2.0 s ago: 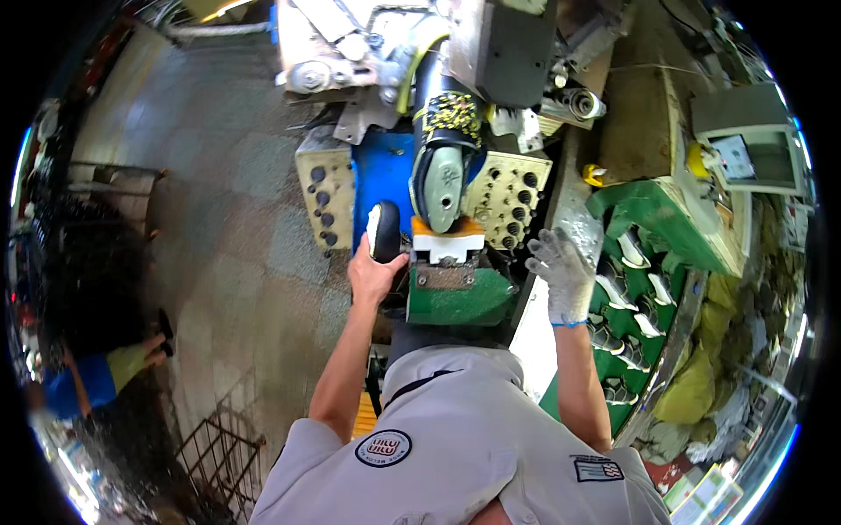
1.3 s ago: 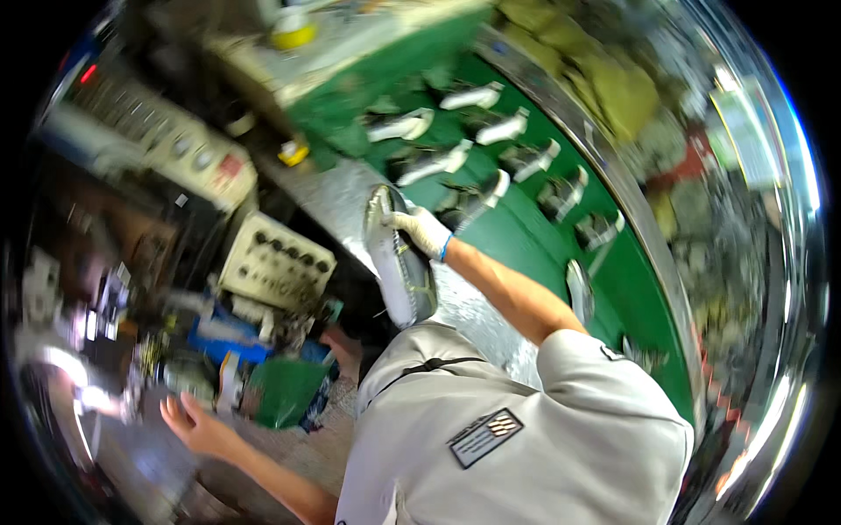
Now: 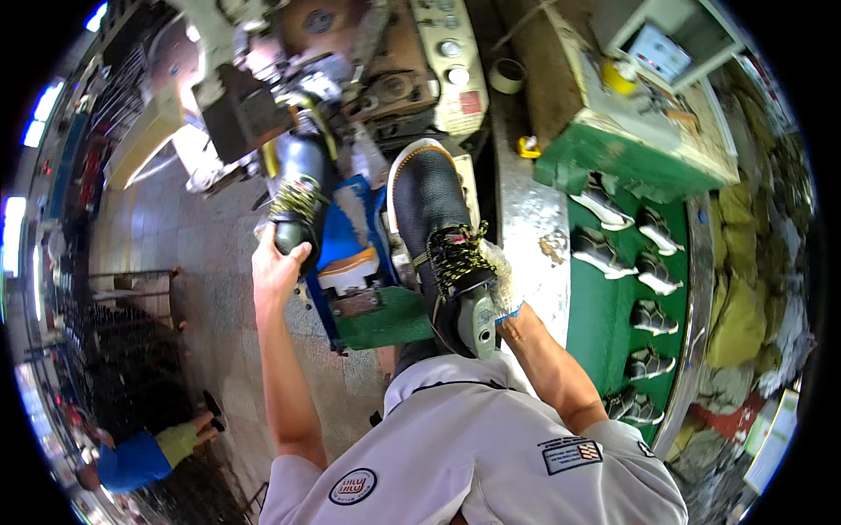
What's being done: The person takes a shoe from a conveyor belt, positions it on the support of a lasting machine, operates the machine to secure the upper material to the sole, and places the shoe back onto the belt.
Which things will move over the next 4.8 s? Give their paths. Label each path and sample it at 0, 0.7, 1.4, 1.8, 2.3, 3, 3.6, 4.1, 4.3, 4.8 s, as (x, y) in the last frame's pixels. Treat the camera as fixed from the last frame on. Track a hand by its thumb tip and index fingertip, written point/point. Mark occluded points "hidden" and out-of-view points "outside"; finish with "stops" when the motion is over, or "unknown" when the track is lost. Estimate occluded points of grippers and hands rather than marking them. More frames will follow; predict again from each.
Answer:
black shoe with yellow laces: (443, 245) (306, 174) (306, 177) (304, 187) (304, 187) (304, 187) hidden hidden hidden hidden
black shoe with yellow laces: (300, 194) hidden hidden hidden (356, 311) (443, 310) (569, 355) (599, 385) stops
black shoe with yellow laces: (636, 407) (636, 407) (636, 407) (636, 407) (636, 407) (636, 407) (636, 407) (636, 407) (637, 411) (661, 388)
left hand: (305, 248)/(284, 222) (278, 177)/(276, 166) (296, 187)/(325, 183) (367, 287)/(344, 275) (352, 314)/(347, 304) (419, 329)/(440, 329) (616, 342)/(611, 339) (573, 323)/(562, 320) (537, 300)/(526, 302) (564, 319)/(554, 316)
right hand: (479, 241)/(450, 236) (341, 159)/(334, 160) (346, 162)/(340, 169) (464, 226)/(454, 216) (471, 225)/(467, 218) (508, 279)/(477, 257) (609, 352)/(611, 324) (634, 385)/(629, 399) (636, 410)/(626, 427) (658, 413)/(659, 386)

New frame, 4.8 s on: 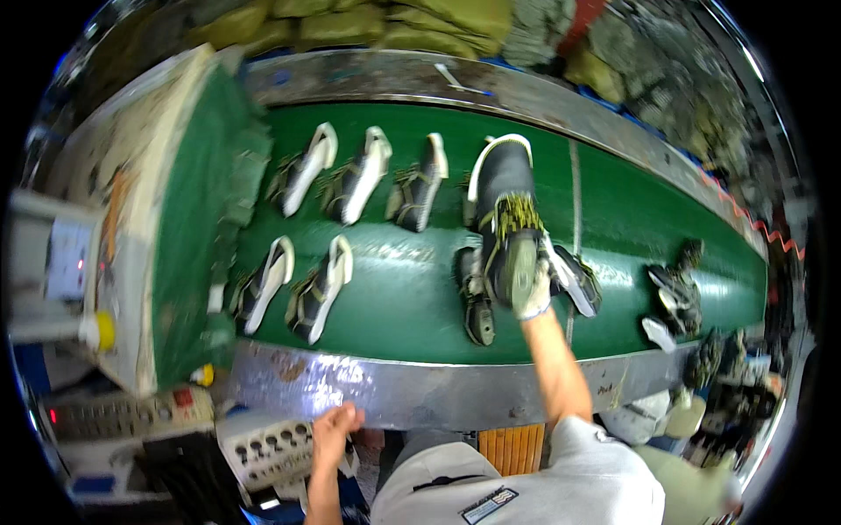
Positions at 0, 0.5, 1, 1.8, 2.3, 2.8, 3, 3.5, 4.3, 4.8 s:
black shoe with yellow laces: hidden hidden hidden hidden hidden (328, 502) outside outside (534, 312) (534, 312)
black shoe with yellow laces: (506, 220) (254, 517) outside stops
black shoe with yellow laces: (418, 184) (418, 184) (418, 184) (418, 184) (418, 184) (418, 184) (418, 184) (418, 184) (418, 184) (502, 197)
left hand: (352, 411)/(354, 407) (239, 511)/(241, 501) outside outside outside (328, 511)/(322, 514) outside outside (339, 430)/(337, 424) (361, 447)/(360, 441)
right hand: (545, 249)/(497, 236) (262, 486)/(258, 480) outside outside (247, 514)/(244, 509) (265, 503)/(267, 486) outside/(264, 513) outside (512, 248)/(533, 235) (504, 212)/(498, 211)

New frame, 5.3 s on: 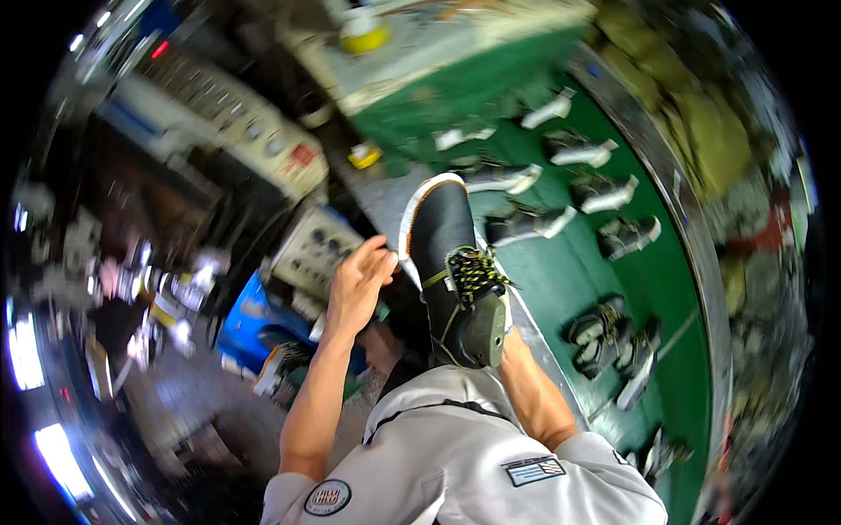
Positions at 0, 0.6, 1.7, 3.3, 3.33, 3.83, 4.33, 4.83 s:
black shoe with yellow laces: (285, 352) (285, 352) (285, 352) (377, 317) (396, 310) (573, 325) stops
black shoe with yellow laces: (455, 269) (251, 322) (206, 326) (211, 347) (211, 347) (208, 346) (205, 345) (237, 359)
black shoe with yellow laces: (528, 223) (528, 223) (528, 223) (528, 223) (528, 223) (528, 239) (488, 248) (265, 341)
left hand: (391, 254)/(385, 243) (210, 346)/(206, 337) (207, 331)/(233, 320) (250, 388)/(257, 381) (240, 387)/(244, 381) (214, 342)/(206, 344) (223, 344)/(214, 342) (215, 361)/(209, 345)
right hand: (480, 263)/(450, 262) (232, 313)/(233, 307) (215, 298)/(222, 308) (363, 285)/(354, 278) (389, 274)/(379, 271) (545, 249)/(557, 259) (505, 254)/(484, 243) (281, 311)/(274, 317)

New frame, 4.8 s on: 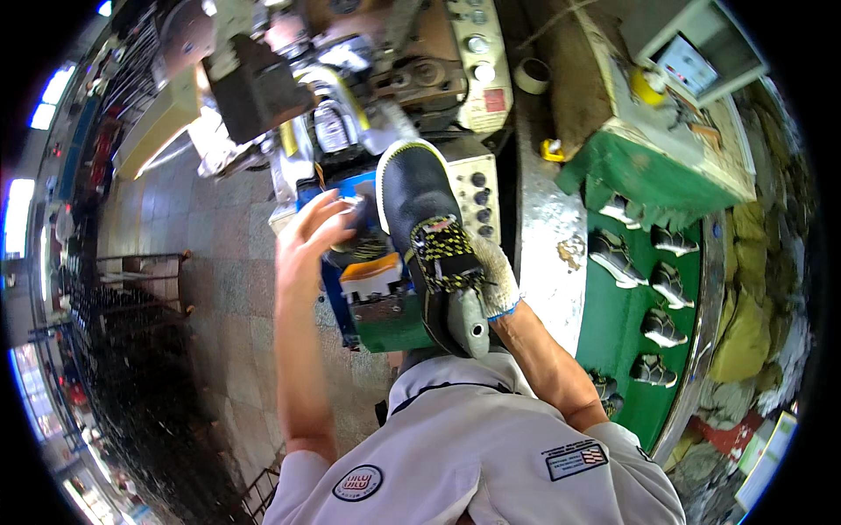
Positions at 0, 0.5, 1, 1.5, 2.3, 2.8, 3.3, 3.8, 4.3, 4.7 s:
black shoe with yellow laces: (360, 236) hidden hidden hidden (313, 296) (488, 294) (595, 376) (599, 369) stops
black shoe with yellow laces: (435, 247) (341, 179) (339, 170) (336, 181) (336, 181) (336, 181) hidden hidden hidden hidden
black shoe with yellow laces: (653, 371) (653, 371) (653, 371) (653, 371) (653, 371) (653, 371) (653, 371) (645, 379) (618, 306) (454, 245)
left hand: (333, 220)/(328, 195) (293, 170)/(292, 160) (311, 173)/(343, 173) (341, 212)/(353, 208) (326, 315)/(297, 300) (478, 258)/(478, 248) (556, 319)/(548, 301) (507, 326)/(498, 318) (622, 272)/(614, 259) (407, 200)/(407, 209)
right hand: (471, 231)/(448, 227) (372, 161)/(363, 161) (369, 153)/(360, 157) (396, 176)/(396, 170) (452, 268)/(456, 238) (531, 270)/(509, 245) (625, 352)/(625, 364) (643, 378)/(641, 381) (626, 323)/(615, 305) (492, 240)/(475, 223)

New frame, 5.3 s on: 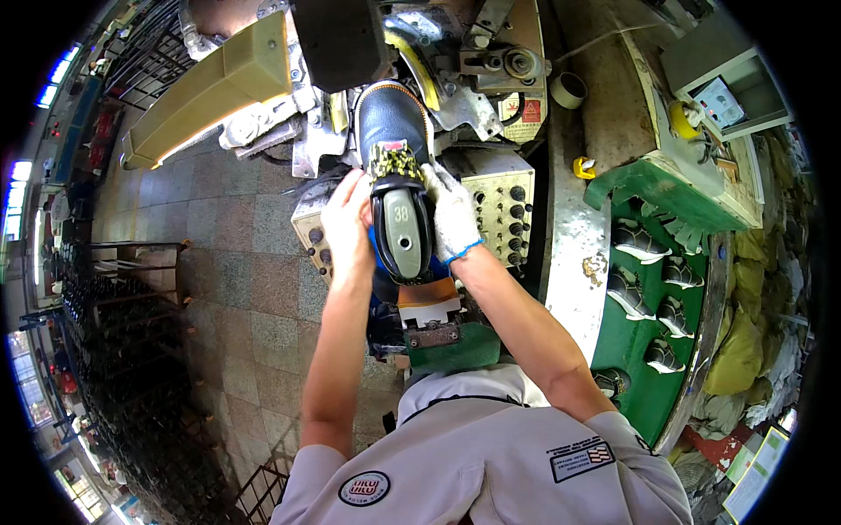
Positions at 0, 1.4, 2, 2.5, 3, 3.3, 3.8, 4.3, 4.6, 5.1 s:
black shoe with yellow laces: hidden hidden hidden (380, 281) (380, 286) (380, 291) (386, 276) (341, 330) (460, 329) (597, 402)
black shoe with yellow laces: (398, 181) (402, 177) (404, 181) (415, 191) (401, 196) (396, 202) (396, 202) (396, 202) (396, 202) hidden
left hand: (361, 186)/(364, 173) (364, 184)/(400, 187) (368, 204)/(390, 201) (399, 291)/(380, 293) (370, 196)/(391, 191) (358, 246)/(359, 234) (404, 274)/(385, 281) (353, 336)/(339, 311) (468, 334)/(482, 280) (583, 349)/(569, 340)
right hand: (427, 170)/(420, 161) (427, 163)/(421, 163) (445, 179)/(443, 173) (540, 258)/(532, 252) (421, 172)/(407, 181) (470, 227)/(480, 205) (561, 281)/(557, 271) (543, 289)/(538, 265) (506, 334)/(497, 251) (641, 386)/(632, 385)

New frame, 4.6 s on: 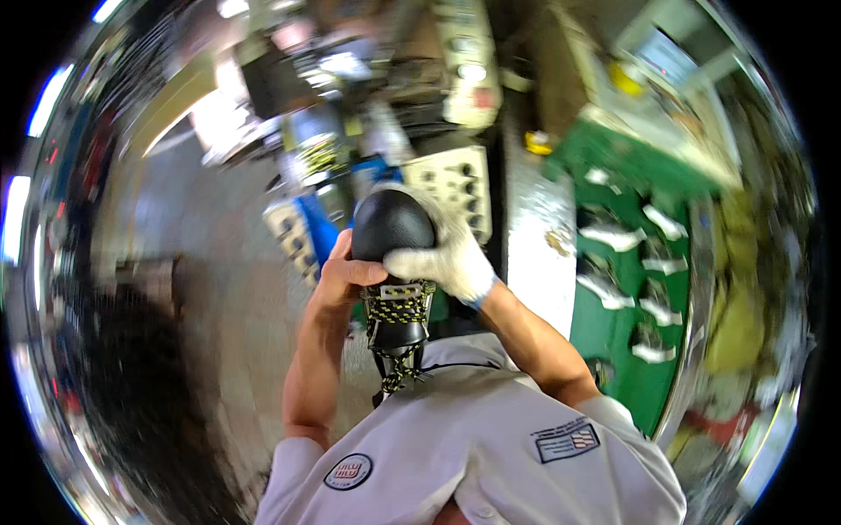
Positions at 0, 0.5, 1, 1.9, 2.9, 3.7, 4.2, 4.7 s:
black shoe with yellow laces: (394, 282) (584, 376) (571, 378) hidden hidden hidden hidden hidden
black shoe with yellow laces: (649, 343) (649, 343) (648, 345) (533, 244) (377, 199) (343, 163) (346, 161) (339, 161)
left hand: (379, 268)/(398, 227) (543, 309)/(531, 304) (485, 304)/(474, 302) (507, 187)/(501, 184) (306, 129)/(323, 138) (316, 156)/(316, 149) (317, 162)/(342, 171) (309, 158)/(341, 167)
right hand: (401, 256)/(399, 194) (626, 352)/(616, 353) (641, 338)/(633, 357) (556, 242)/(531, 238) (404, 174)/(391, 172) (365, 143)/(359, 147) (371, 141)/(361, 147) (365, 148)/(351, 155)

